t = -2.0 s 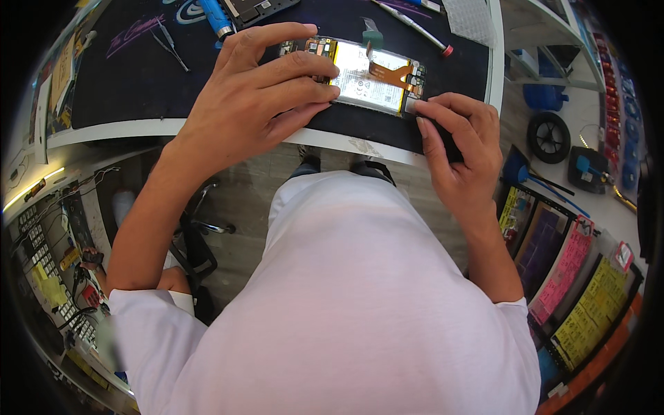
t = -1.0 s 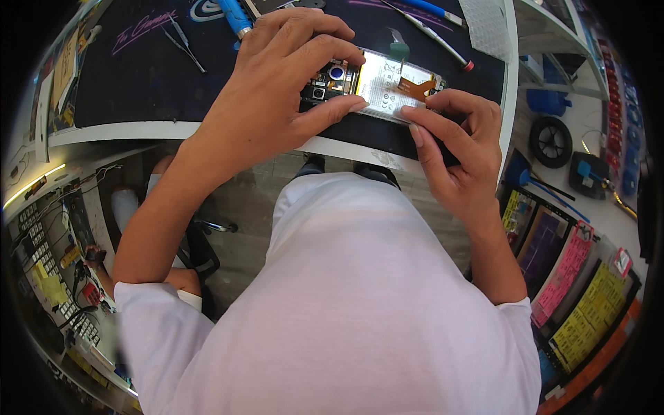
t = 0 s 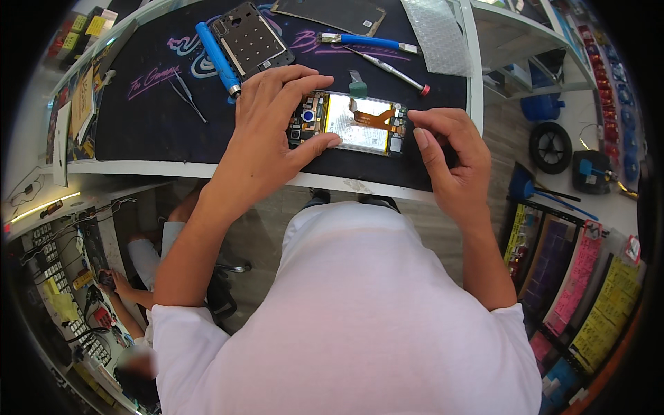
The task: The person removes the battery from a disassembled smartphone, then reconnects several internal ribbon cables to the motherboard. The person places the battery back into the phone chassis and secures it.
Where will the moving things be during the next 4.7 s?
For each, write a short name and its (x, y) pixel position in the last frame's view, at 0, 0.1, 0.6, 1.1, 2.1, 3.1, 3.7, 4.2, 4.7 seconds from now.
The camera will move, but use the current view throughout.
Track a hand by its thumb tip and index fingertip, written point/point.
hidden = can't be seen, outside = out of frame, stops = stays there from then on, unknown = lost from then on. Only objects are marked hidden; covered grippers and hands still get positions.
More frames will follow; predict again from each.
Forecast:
orange ribbon cable: (370, 118) (370, 118) (343, 114) hidden hidden (348, 116) (349, 117) (378, 124) (378, 124)
left hand: (326, 138)/(326, 80) (322, 138)/(320, 83) (323, 140)/(312, 92) (327, 144)/(314, 92) (327, 143)/(316, 92) (324, 146)/(324, 113) (318, 149)/(331, 117) (316, 143)/(327, 102) (319, 144)/(329, 100)
right hand: (418, 134)/(414, 114) (408, 137)/(403, 115) (354, 136)/(334, 115) (352, 129)/(327, 109) (351, 132)/(328, 114) (387, 145)/(368, 117) (368, 152)/(352, 123) (373, 111)/(370, 94) (373, 131)/(356, 109)

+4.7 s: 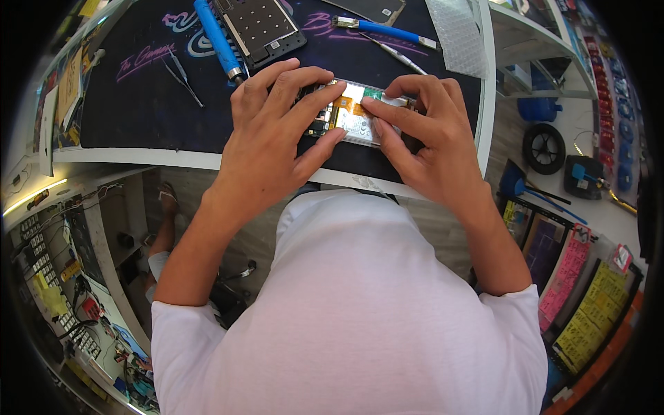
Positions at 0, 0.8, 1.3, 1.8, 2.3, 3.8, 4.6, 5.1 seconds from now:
left hand: (326, 134)/(342, 89) (357, 149)/(382, 102) (370, 133)/(398, 104) (360, 127)/(389, 105) (353, 125)/(380, 94) (359, 133)/(396, 108) (353, 156)/(393, 133) (346, 148)/(386, 127)
right hand: (386, 125)/(370, 101) (417, 157)/(418, 112) (436, 134)/(433, 115) (435, 138)/(434, 118) (427, 141)/(424, 121) (434, 132)/(420, 110) (438, 160)/(422, 128) (427, 151)/(410, 117)

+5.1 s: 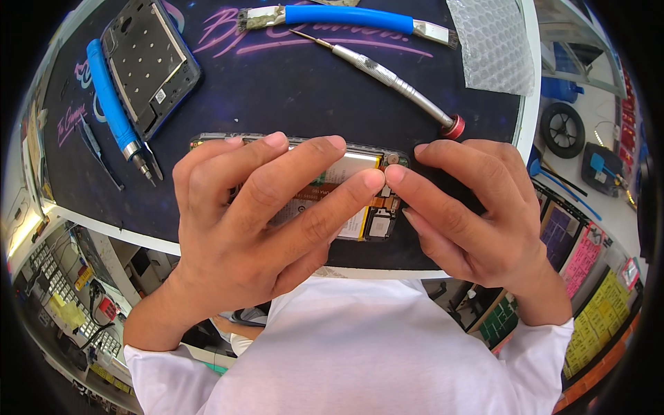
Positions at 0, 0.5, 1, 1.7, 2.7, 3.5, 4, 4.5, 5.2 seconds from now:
black phone midframe cover: (148, 65) (148, 65) (148, 65) (148, 65) (148, 65) (149, 45) (176, 24) (305, 175) (295, 176)
left hand: (301, 212)/(356, 184) (306, 208)/(352, 179) (312, 203)/(358, 176) (314, 189)/(361, 166) (277, 206)/(278, 190) (118, 155)/(100, 126) (120, 154)/(101, 126) (180, 188)/(140, 125) (254, 194)/(244, 87)
right hand: (420, 211)/(394, 171) (431, 216)/(406, 171) (442, 202)/(400, 167) (446, 178)/(408, 158) (180, 45)/(191, 21) (169, 95)/outside (168, 2)/outside (359, 144)/(332, 93) (330, 162)/(315, 83)

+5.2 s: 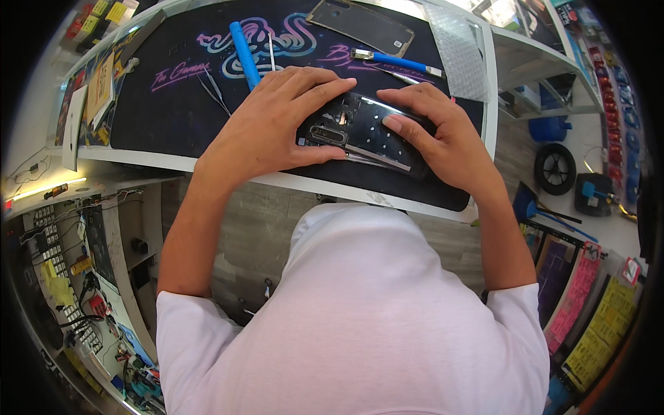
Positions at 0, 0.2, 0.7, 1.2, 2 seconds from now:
black phone midframe cover: (368, 133) (366, 131) (364, 136) (364, 139) (459, 89)
left hand: (332, 153)/(354, 82) (336, 152)/(357, 84) (336, 161)/(352, 91) (337, 165)/(351, 98) (329, 167)/(336, 148)
right hand: (388, 126)/(381, 91) (379, 162)/(378, 89) (385, 169)/(376, 97) (388, 176)/(387, 104) (465, 158)/(486, 88)

